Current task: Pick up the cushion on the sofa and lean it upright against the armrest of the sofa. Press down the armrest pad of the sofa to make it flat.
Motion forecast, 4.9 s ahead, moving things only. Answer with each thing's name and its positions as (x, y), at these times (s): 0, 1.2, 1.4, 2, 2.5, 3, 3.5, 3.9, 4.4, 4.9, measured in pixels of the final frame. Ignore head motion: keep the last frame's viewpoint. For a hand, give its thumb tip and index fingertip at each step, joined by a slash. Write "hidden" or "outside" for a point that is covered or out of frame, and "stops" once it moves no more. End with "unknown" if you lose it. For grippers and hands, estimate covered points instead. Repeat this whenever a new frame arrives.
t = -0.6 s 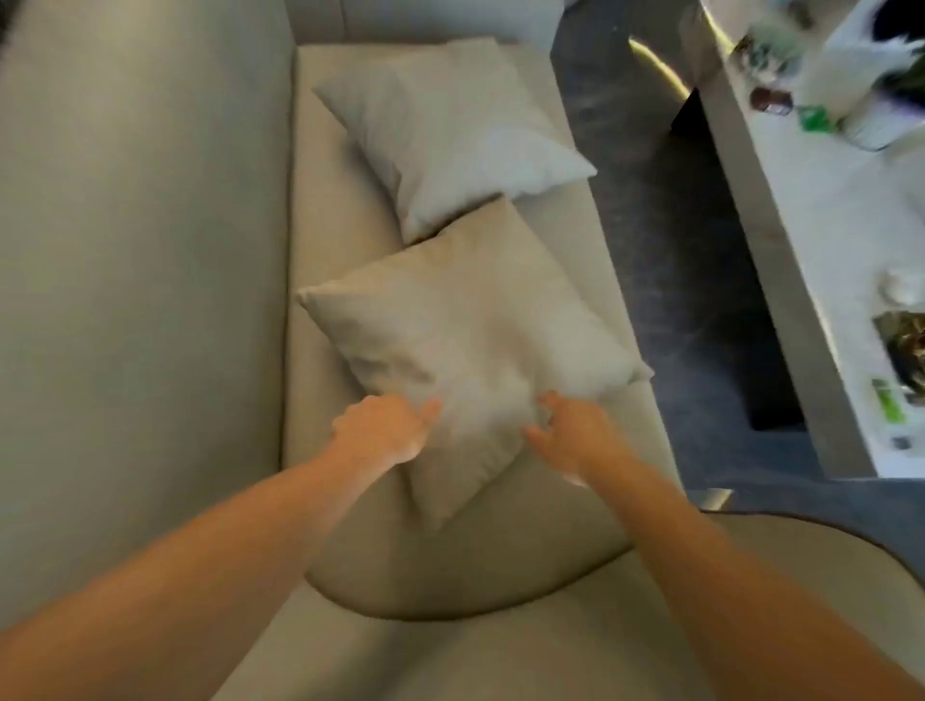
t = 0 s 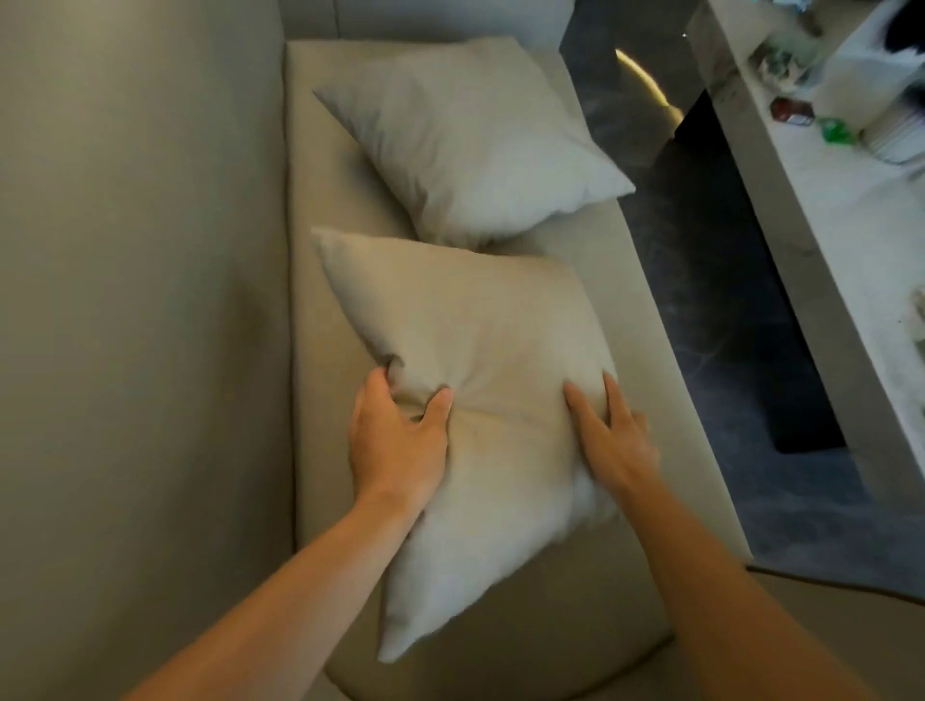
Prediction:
light beige square cushion: (477, 412) (294, 224) stops
light beige square cushion: (470, 137) (470, 137) (470, 137) (467, 111) outside outside outside stops
long cream sofa with curved armrest: (578, 578) (578, 578) (578, 578) (578, 578) (578, 578) (578, 578) (578, 578) (578, 578) (468, 557) (446, 557)
left hand: (443, 385)/(405, 367) (375, 165)/(378, 185) (428, 149)/(412, 170) (436, 168)/(425, 181) outside outside (21, 424)/outside outside outside outside
right hand: (571, 384)/(604, 370) (469, 257)/(472, 250) (505, 155)/(526, 155) (488, 184)/(520, 203) (302, 22)/(305, 32) (287, 77)/(281, 85) (462, 658)/(466, 656) outside outside outside

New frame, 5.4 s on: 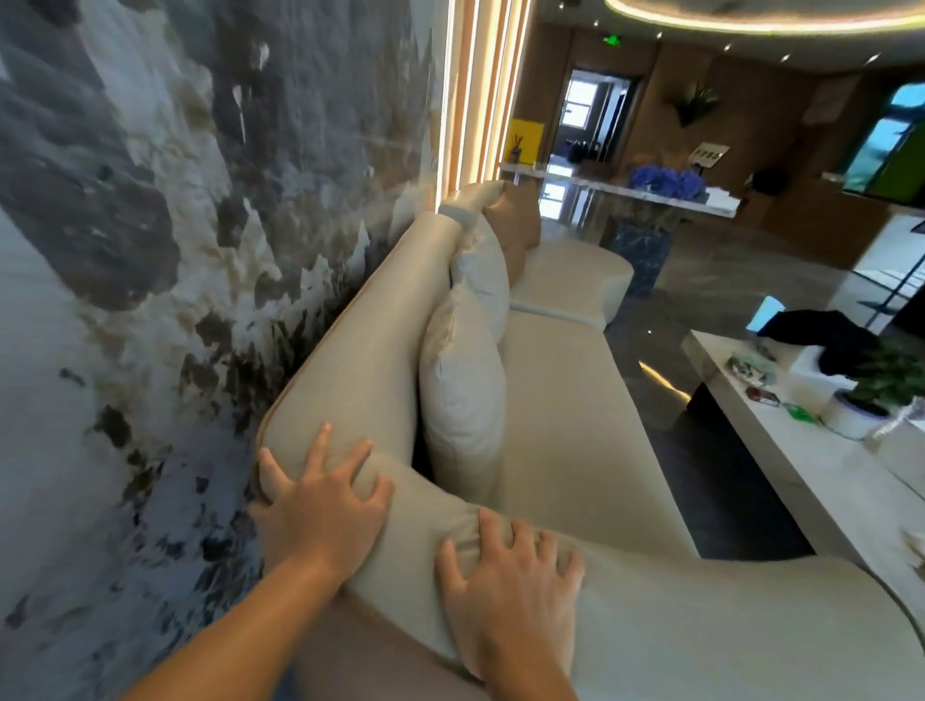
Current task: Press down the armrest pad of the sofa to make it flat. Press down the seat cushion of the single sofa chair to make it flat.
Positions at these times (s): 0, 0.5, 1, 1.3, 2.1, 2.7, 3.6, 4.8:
long cream sofa with curved armrest: (535, 434) (518, 421) (524, 417) (533, 457) stops
left hand: (384, 476)/(365, 440) (358, 413)/(349, 387) (354, 414)/(344, 394) (377, 588)/(357, 598) unknown
right hand: (441, 543)/(478, 516) (412, 466)/(440, 449) (434, 490)/(456, 461) (505, 648)/(519, 614) unknown

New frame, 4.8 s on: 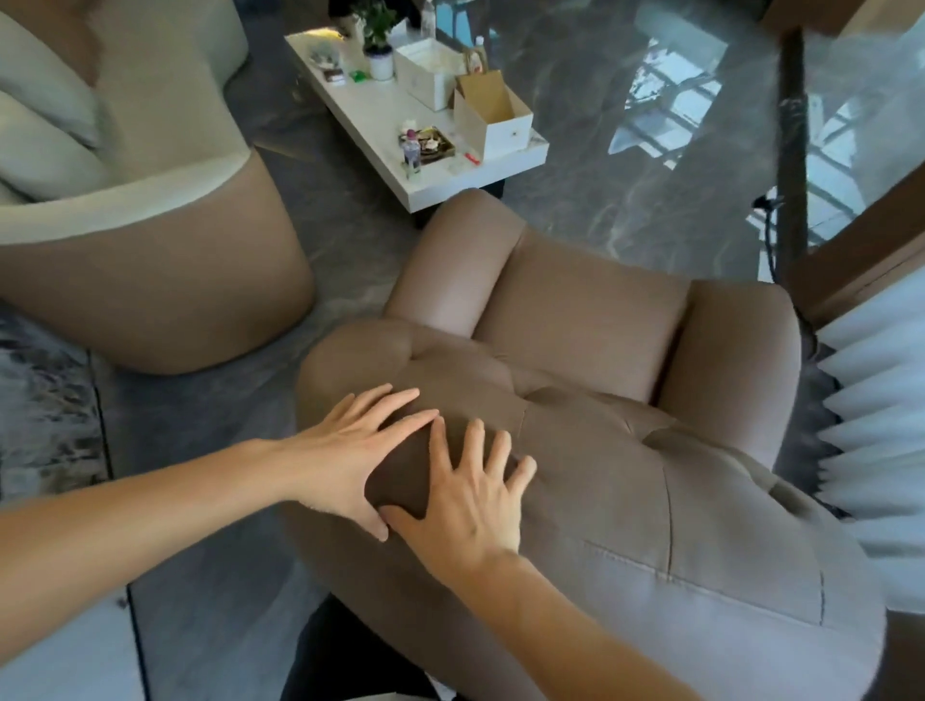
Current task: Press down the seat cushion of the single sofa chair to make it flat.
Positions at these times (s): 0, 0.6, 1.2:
brown leather armchair: (564, 419) (498, 366) (474, 350)
left hand: (392, 536)/(438, 405) (293, 394)/(382, 306) (317, 341)/(376, 286)
right hand: (385, 503)/(443, 417) (333, 417)/(420, 363) (344, 398)/(413, 354)

